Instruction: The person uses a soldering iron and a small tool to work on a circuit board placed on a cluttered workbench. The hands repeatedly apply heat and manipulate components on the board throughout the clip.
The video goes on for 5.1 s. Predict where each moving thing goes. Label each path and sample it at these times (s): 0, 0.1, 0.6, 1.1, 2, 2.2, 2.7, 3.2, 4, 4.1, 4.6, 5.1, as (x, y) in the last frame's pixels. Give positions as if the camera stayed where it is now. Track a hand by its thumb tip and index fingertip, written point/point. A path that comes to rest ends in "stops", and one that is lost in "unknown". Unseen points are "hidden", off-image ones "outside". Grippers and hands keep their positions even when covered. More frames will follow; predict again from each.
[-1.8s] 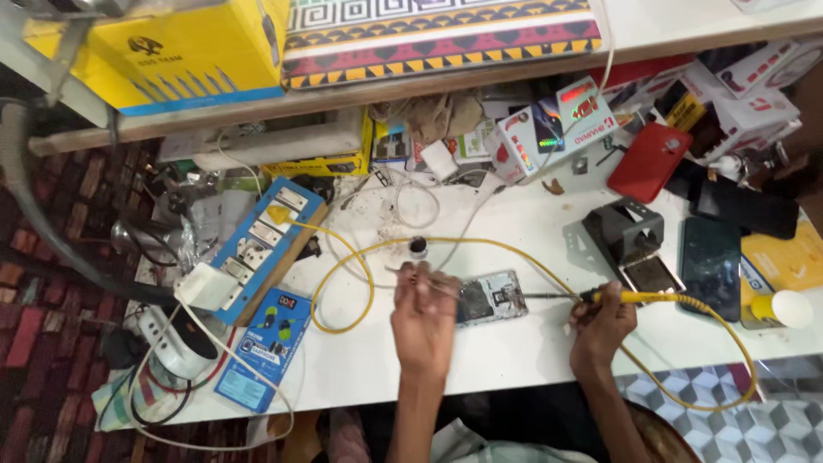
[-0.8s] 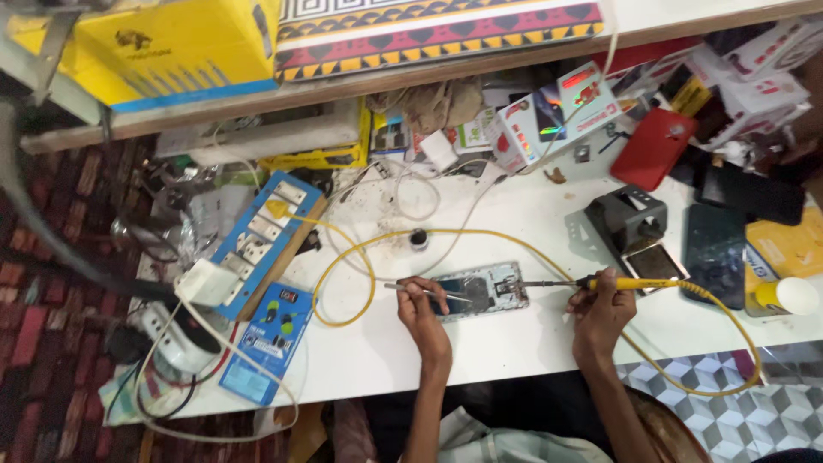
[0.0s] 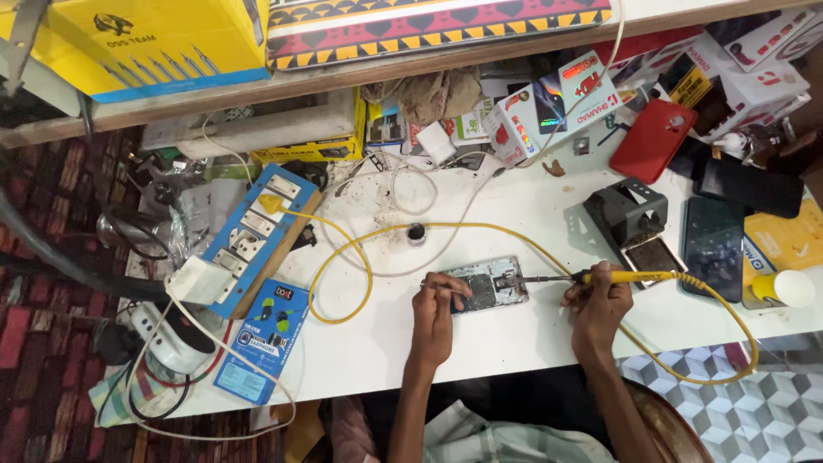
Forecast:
yellow soldering iron: (607, 277) (608, 278) (588, 273) (579, 271) (574, 270) (574, 272) (578, 274) stops
right hand: (605, 264)/(590, 275) (609, 265)/(593, 274) (576, 261)/(567, 268) (568, 260)/(558, 268) (565, 260)/(555, 268) (566, 262)/(555, 266) (567, 263)/(557, 270) (575, 263)/(565, 268) stops

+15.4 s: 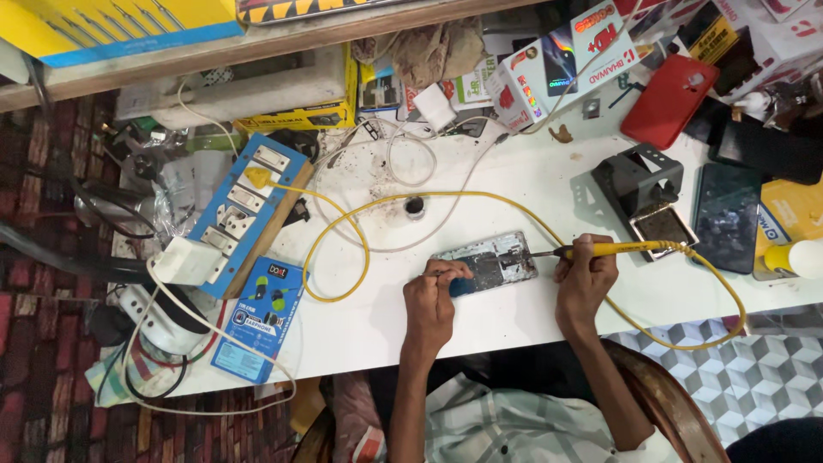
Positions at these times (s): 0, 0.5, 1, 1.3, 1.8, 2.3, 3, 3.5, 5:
thin metal tweezers: (437, 274) (440, 275) (439, 275) (437, 275) (437, 273) (439, 275) (439, 270) (417, 259) (437, 262)
left hand: (448, 266)/(458, 274) (450, 268)/(460, 276) (449, 268)/(459, 276) (450, 267)/(460, 274) (447, 267)/(458, 275) (448, 268)/(458, 276) (454, 268)/(463, 271) (405, 247)/(418, 251) (446, 259)/(456, 263)

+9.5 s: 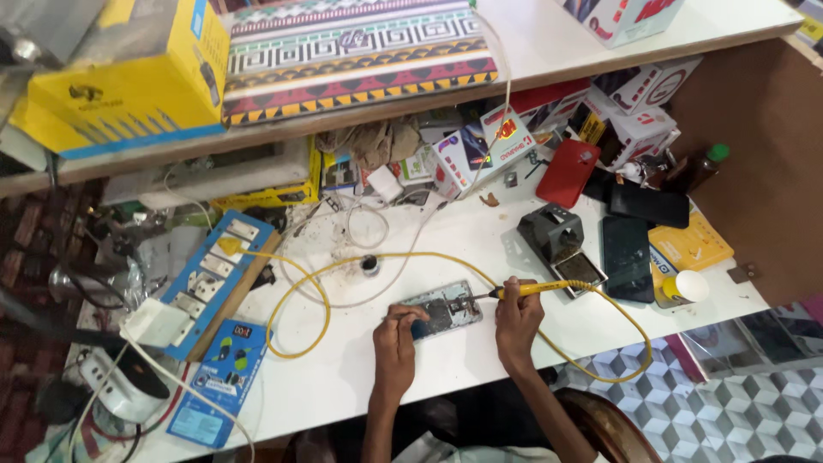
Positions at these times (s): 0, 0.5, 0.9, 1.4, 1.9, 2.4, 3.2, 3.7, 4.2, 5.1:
left hand: (405, 318)/(420, 318) (408, 317)/(421, 322) (415, 312)/(425, 318) (406, 320)/(418, 323) (404, 318)/(415, 324) (406, 318)/(413, 322) (399, 321)/(411, 322) (403, 321)/(415, 324) (404, 324)/(415, 326) (514, 387)/(519, 410)

